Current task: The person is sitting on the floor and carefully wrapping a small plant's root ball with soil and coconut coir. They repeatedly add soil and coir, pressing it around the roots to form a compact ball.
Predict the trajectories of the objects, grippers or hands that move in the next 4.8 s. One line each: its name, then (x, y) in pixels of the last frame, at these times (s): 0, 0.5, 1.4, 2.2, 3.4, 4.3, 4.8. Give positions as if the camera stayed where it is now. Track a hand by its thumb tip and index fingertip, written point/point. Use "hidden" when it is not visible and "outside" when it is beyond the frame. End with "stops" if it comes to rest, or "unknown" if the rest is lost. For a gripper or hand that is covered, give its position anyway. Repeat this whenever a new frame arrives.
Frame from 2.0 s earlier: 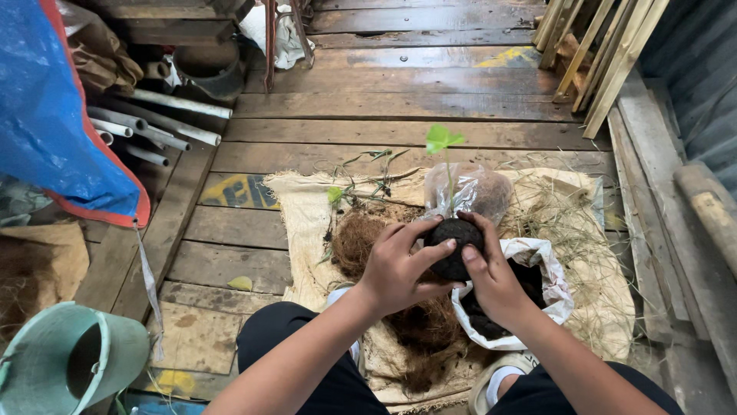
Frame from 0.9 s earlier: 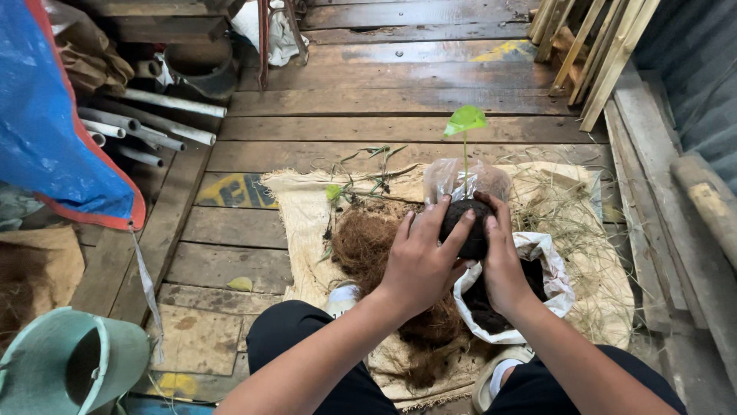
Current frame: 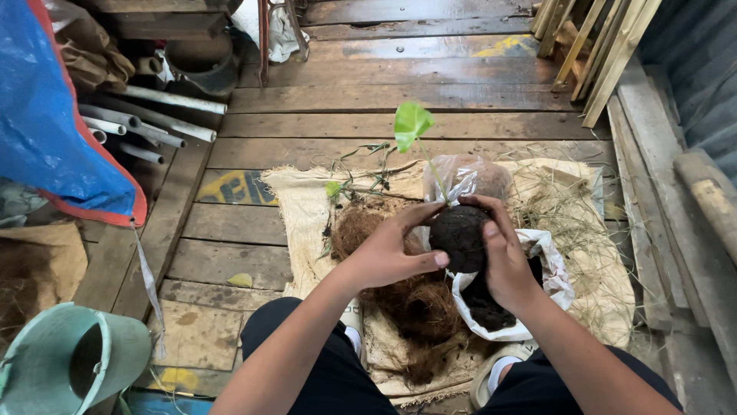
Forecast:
dark soil ball with green seedling: (461, 237) (451, 238) (459, 225) (464, 227) (486, 223) (440, 206) (453, 205)
left hand: (449, 263)/(440, 204) (450, 270)/(427, 196) (458, 257)/(430, 191) (453, 254)/(436, 196) (488, 232)/(460, 180) (404, 187)/(431, 177) (411, 188)/(439, 179)
right hand: (488, 220)/(466, 205) (464, 232)/(459, 207) (472, 220)/(472, 194) (467, 246)/(486, 196) (526, 255)/(528, 177) (461, 217)/(463, 179) (491, 202)/(474, 171)

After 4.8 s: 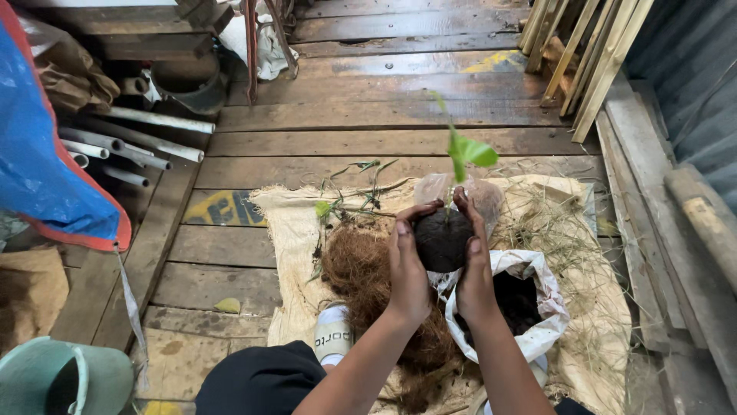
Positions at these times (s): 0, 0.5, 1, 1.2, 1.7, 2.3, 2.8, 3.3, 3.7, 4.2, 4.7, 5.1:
dark soil ball with green seedling: (443, 240) (443, 255) (439, 261) (438, 264) (452, 256) (444, 257) (460, 273) (436, 266) (487, 250) (434, 270) (459, 299) (455, 308)
left hand: (400, 224)/(429, 213) (412, 233)/(435, 228) (411, 232)/(431, 238) (411, 232)/(430, 240) (381, 228)/(417, 193) (413, 222)/(441, 225) (445, 260)/(470, 246) (351, 296)/(361, 198) (320, 253)/(353, 173) (346, 224)/(392, 176) (391, 239)/(444, 200) (426, 266)/(435, 255)
right hand: (481, 239)/(464, 204) (449, 273)/(456, 229) (446, 270)/(447, 236) (442, 275)/(449, 236) (469, 264)/(466, 234) (505, 252)/(498, 209) (563, 271)/(513, 219) (490, 266)/(446, 209) (536, 240)/(510, 215) (452, 261)/(455, 236) (575, 314)/(550, 241) (570, 340)/(551, 263)

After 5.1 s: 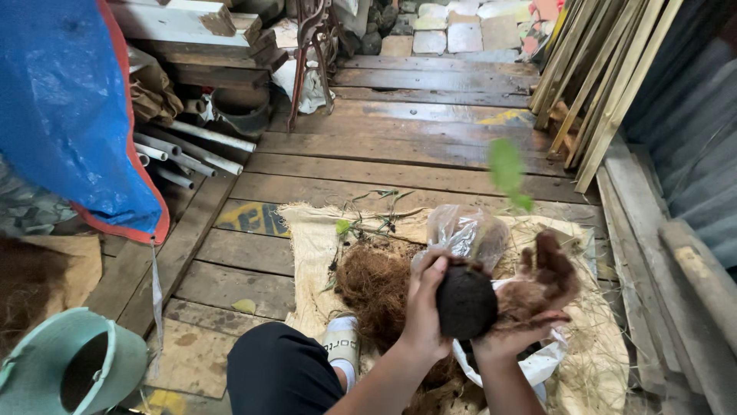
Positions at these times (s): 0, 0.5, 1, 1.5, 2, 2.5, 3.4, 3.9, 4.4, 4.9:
dark soil ball with green seedling: (465, 302) (485, 301) (469, 291) (434, 285) (440, 299) (446, 279) (413, 303) (424, 278) (428, 308) (407, 304)
left hand: (442, 263)/(449, 257) (456, 275)/(469, 246) (422, 263)/(439, 222) (397, 261)/(428, 258) (386, 268)/(412, 244) (409, 278)/(437, 252) (393, 274)/(393, 242) (398, 276)/(419, 258) (383, 283)/(414, 257) (349, 271)/(364, 259)
right hand: (561, 320)/(547, 261) (581, 294)/(522, 237) (479, 291)/(471, 253) (461, 285)/(460, 249) (476, 283)/(447, 265) (483, 281)/(461, 258) (426, 292)/(410, 274) (449, 267)/(432, 250) (463, 269)/(439, 250) (392, 309)/(403, 285)

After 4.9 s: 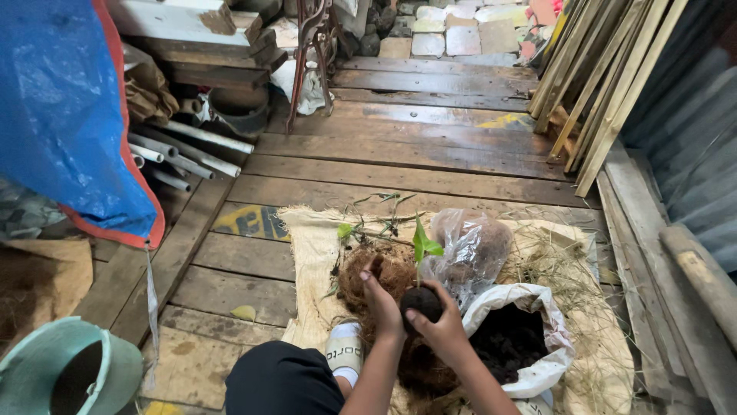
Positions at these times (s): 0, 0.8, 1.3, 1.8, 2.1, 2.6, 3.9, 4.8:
dark soil ball with green seedling: (420, 308) (448, 303) (415, 308) (452, 317) (411, 313) (451, 320) (453, 266) (461, 284)
left hand: (360, 273)/(373, 260) (414, 277)/(445, 272) (371, 267)/(406, 259) (424, 294)/(450, 281) (363, 266)/(383, 247) (417, 294)/(446, 297) (434, 240)/(457, 244) (444, 262)/(451, 255)
right hand: (406, 313)/(416, 288) (478, 276)/(451, 255) (449, 297)/(432, 266) (493, 288)/(454, 279) (437, 311)/(430, 282) (505, 294)/(487, 272) (501, 248)/(489, 222) (557, 273)/(526, 238)

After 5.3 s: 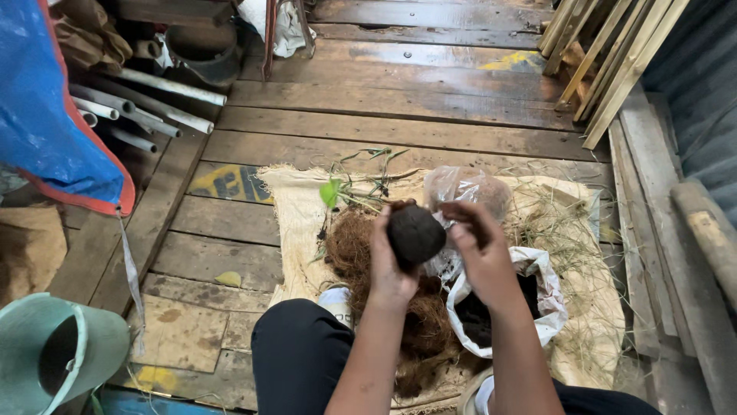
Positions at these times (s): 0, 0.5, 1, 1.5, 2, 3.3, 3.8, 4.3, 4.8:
dark soil ball with green seedling: (416, 234) (423, 240) (414, 244) (409, 246) (410, 252) (456, 264) (441, 269) (440, 266) (419, 254)
left hand: (385, 212)/(403, 209) (397, 224)/(405, 213) (375, 221)/(395, 222) (366, 221)/(390, 223) (364, 223)/(396, 229) (402, 248)/(453, 236) (376, 241)/(416, 210) (383, 243)/(408, 209) (376, 241)/(405, 232)
right hand: (453, 227)/(446, 206) (436, 242)/(448, 241) (420, 254)/(434, 238) (436, 244)/(433, 237) (432, 247)/(436, 240) (450, 263)/(466, 240) (469, 264)/(463, 234) (448, 262)/(454, 235) (477, 259)/(453, 221)

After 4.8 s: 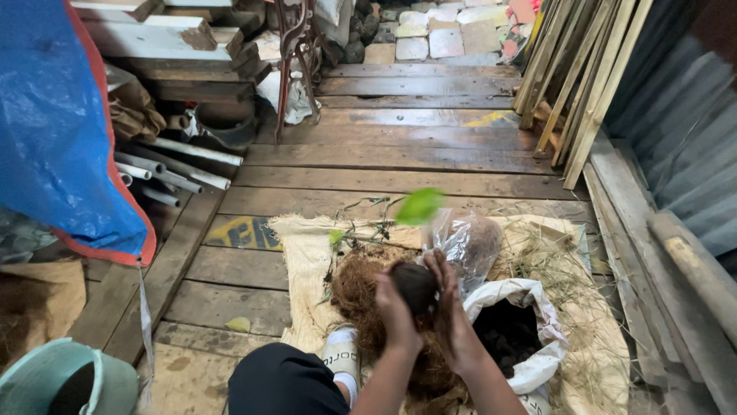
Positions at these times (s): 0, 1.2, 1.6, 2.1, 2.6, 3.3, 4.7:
dark soil ball with green seedling: (413, 287) (439, 283) (414, 277) (445, 305) (422, 306) (424, 307) (443, 321)
left hand: (374, 277)/(400, 268) (382, 271)/(384, 266) (388, 270)/(404, 262) (402, 276)/(436, 274) (362, 278)/(384, 263) (393, 276)/(429, 281) (390, 289)/(436, 279)
right hand: (463, 286)/(442, 255) (434, 281)/(453, 261) (431, 283)/(431, 262) (486, 272)/(449, 253) (405, 314)/(423, 281) (470, 289)/(467, 263) (481, 284)/(455, 272)

